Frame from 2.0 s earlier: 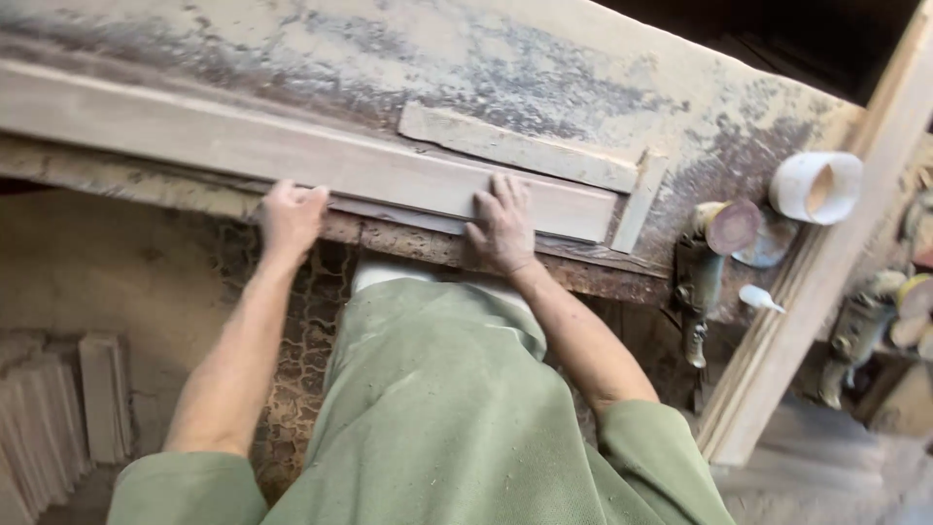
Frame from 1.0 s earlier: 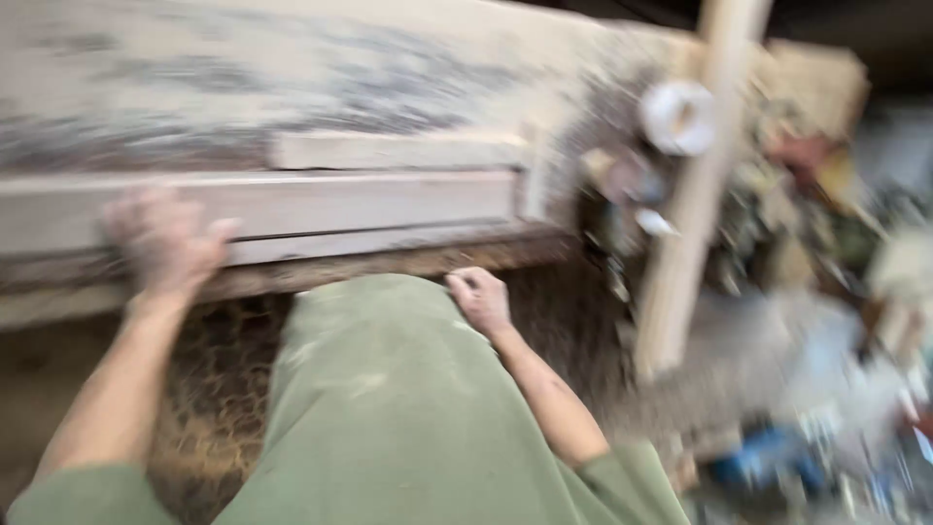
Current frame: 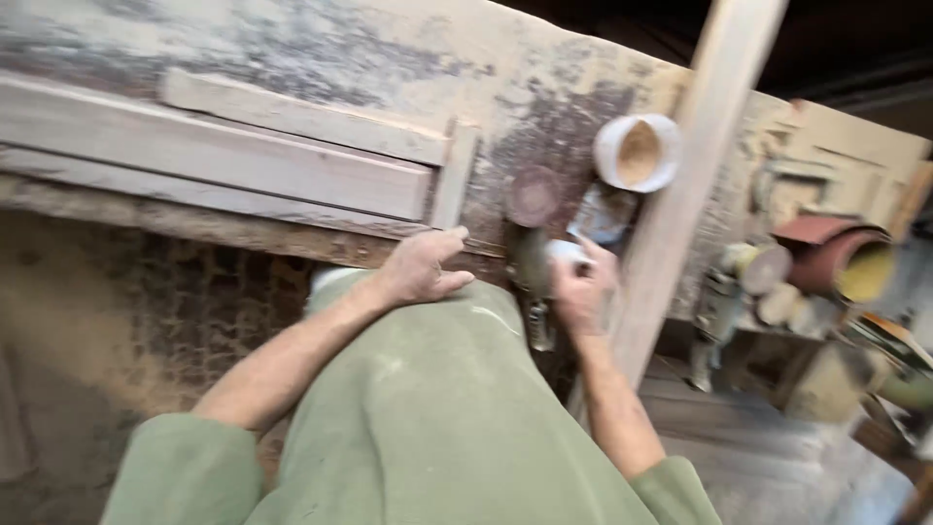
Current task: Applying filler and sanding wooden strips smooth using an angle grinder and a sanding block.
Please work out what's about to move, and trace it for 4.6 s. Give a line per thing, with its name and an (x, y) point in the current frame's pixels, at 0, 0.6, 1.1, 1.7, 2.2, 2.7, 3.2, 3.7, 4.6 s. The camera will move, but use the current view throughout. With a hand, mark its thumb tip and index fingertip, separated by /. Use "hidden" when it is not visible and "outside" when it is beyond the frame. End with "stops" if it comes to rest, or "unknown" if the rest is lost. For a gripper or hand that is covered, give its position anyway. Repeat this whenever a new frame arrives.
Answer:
small white glue bottle: (566, 255) (406, 282) (292, 272) (178, 206) (249, 187) (274, 192) (257, 192) (175, 191) (217, 172)
left hand: (465, 280)/(459, 253) (431, 306)/(416, 275) (300, 285)/(278, 263) (173, 204)/(157, 184) (236, 186)/(224, 185) (260, 191)/(249, 196) (245, 188)/(234, 192) (165, 186)/(161, 181) (225, 176)/(211, 152)
right hand: (551, 255)/(577, 239) (642, 151)/(641, 151) (562, 185)/(557, 186) (273, 214)/(302, 159) (256, 223)/(278, 164) (324, 237)/(360, 191) (322, 234)/(360, 188) (305, 213)/(341, 163) (533, 203)/(529, 212)

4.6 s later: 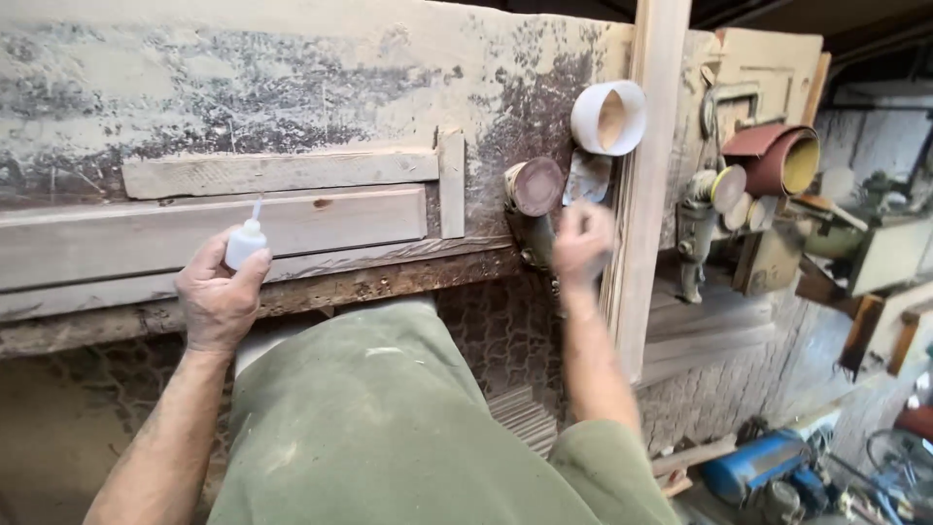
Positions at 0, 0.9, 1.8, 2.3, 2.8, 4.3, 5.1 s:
small white glue bottle: (245, 245) (245, 299) (109, 283) (105, 208) (74, 203) (81, 346) (234, 174)
gray-blue piece of sandpaper: (588, 178) (588, 178) (588, 178) (588, 178) (588, 178) (588, 178) (591, 153)
left hand: (271, 255)/(248, 234) (274, 294)/(250, 289) (126, 287)/(111, 273) (92, 219)/(93, 224) (60, 214)/(48, 220) (109, 336)/(80, 333) (258, 194)/(231, 162)
right hand: (572, 199)/(569, 208) (452, 198)/(458, 197) (317, 235)/(353, 185) (229, 328)/(221, 288) (443, 228)/(447, 228) (197, 184)/(190, 180) (582, 169)/(625, 161)

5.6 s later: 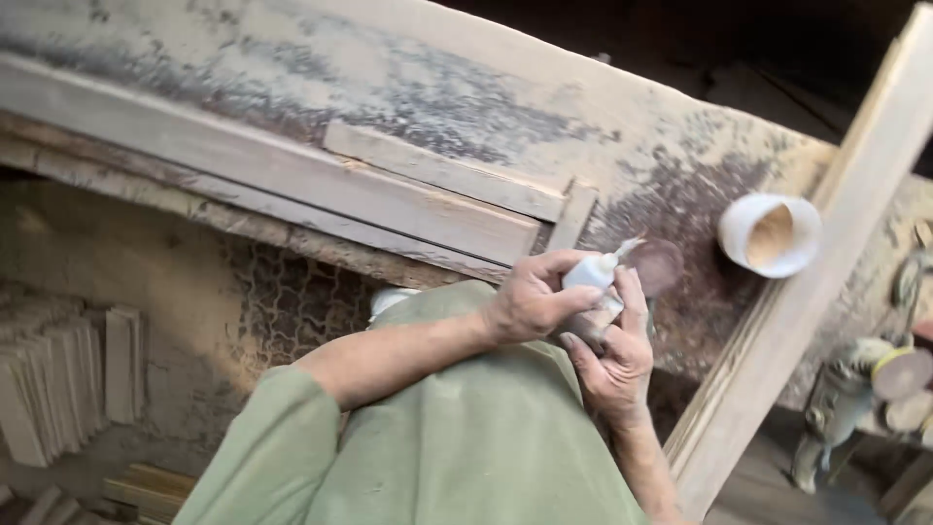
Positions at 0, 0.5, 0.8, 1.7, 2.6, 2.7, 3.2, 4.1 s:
small white glue bottle: (590, 276) (339, 232) (166, 162) (173, 147) (205, 166) (209, 164) (287, 133) (295, 133)
gray-blue piece of sandpaper: (598, 316) (405, 245) (271, 179) (192, 144) (241, 126) (224, 117) (421, 114) (431, 104)
left hand: (604, 299)/(601, 259) (350, 232)/(348, 225) (178, 155)/(163, 155) (185, 141)/(168, 141) (206, 167)/(204, 181) (212, 164)/(208, 180) (284, 140)/(278, 148) (291, 144)/(287, 147)
right hand: (565, 333)/(575, 332) (407, 254)/(433, 205) (300, 189)/(297, 182) (224, 159)/(232, 150) (265, 142)/(274, 131) (250, 133)/(263, 122) (429, 122)/(455, 115) (436, 115)/(462, 107)

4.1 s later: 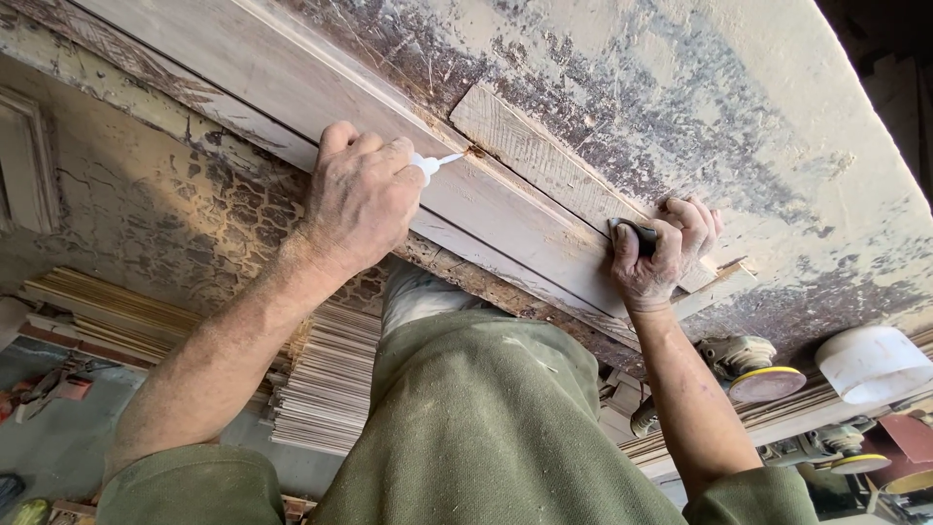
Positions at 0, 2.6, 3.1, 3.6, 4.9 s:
small white glue bottle: (421, 168) hidden hidden (207, 172) (527, 499)
gray-blue piece of sandpaper: (633, 236) (350, 241) (381, 229) (559, 299) (661, 379)
right hand: (614, 223)/(642, 221) (307, 254)/(336, 271) (345, 243)/(385, 272) (535, 307)/(546, 305) (629, 429)/(635, 422)

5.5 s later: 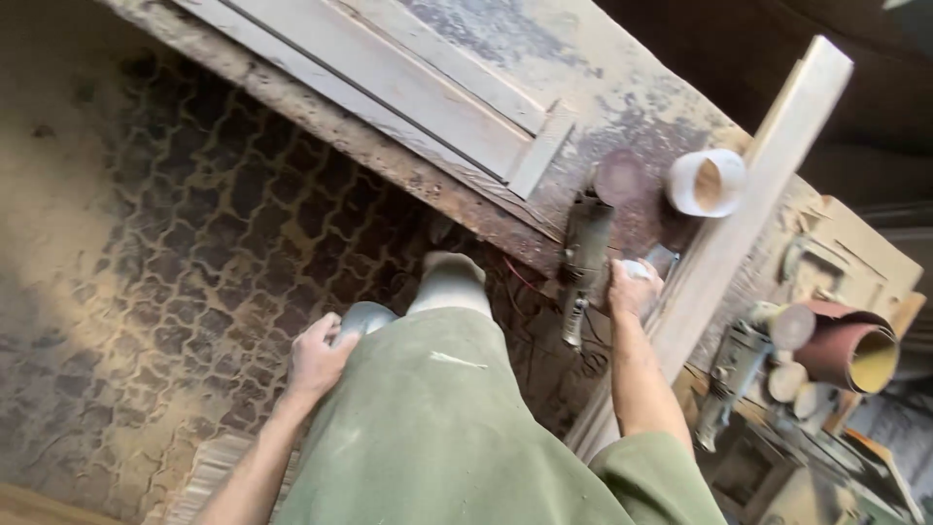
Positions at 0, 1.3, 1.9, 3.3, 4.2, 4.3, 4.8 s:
small white glue bottle: (633, 271) (567, 219) stops
angle grinder with yellow-rimmed sanding disc: (586, 255) (182, 14) outside (432, 174) (341, 93) (366, 113) (300, 55)
left hand: (360, 338)/(343, 319) (162, 135)/(170, 138) (41, 76)/(30, 83) (375, 202)/(360, 211) (287, 170)/(278, 198) (310, 177)/(298, 196) (240, 107)/(228, 137)
right hand: (614, 261)/(643, 258) (155, 18)/(177, 5) outside (413, 171)/(413, 164) (294, 95)/(321, 102) (327, 110)/(349, 116) (272, 63)/(286, 65)

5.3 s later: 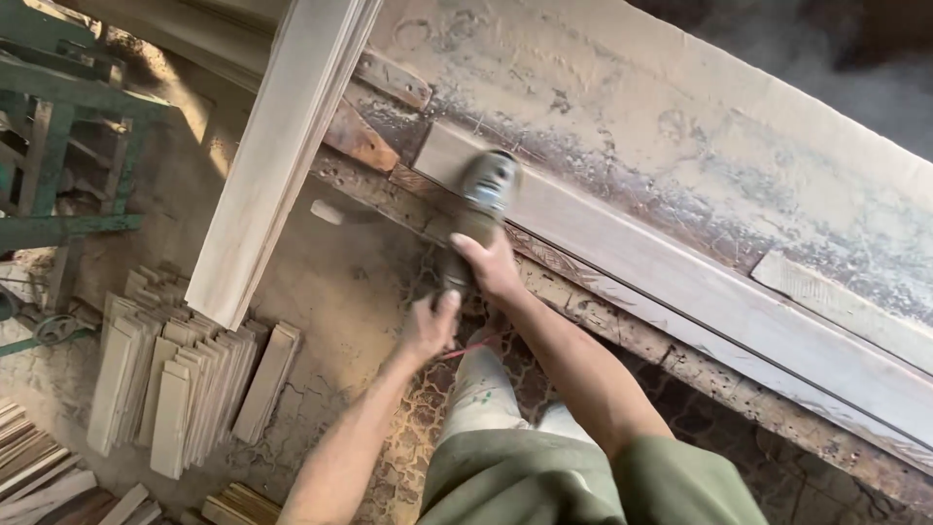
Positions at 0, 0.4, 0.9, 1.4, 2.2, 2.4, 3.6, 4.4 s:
angle grinder with yellow-rimmed sanding disc: (475, 222) (445, 233) (823, 394) (605, 284) (739, 376) (851, 460) (656, 373) (691, 415)
long pale wooden strip: (685, 284) (685, 284) (685, 284) (685, 284) (685, 284) (685, 284) (685, 284) (723, 274)
left hand: (458, 296)/(458, 329) (431, 298)/(434, 336) (792, 447)/(738, 436) (568, 353)/(546, 364) (699, 429)/(660, 432) (811, 496)/(752, 478) (609, 440)/(574, 451) (747, 445)/(687, 393)
right hand: (443, 237)/(454, 226) (423, 244)/(433, 237) (807, 390)/(786, 375) (581, 302)/(585, 293) (724, 376)/(711, 371) (846, 455)/(816, 438) (628, 386)/(633, 371) (816, 363)/(861, 333)

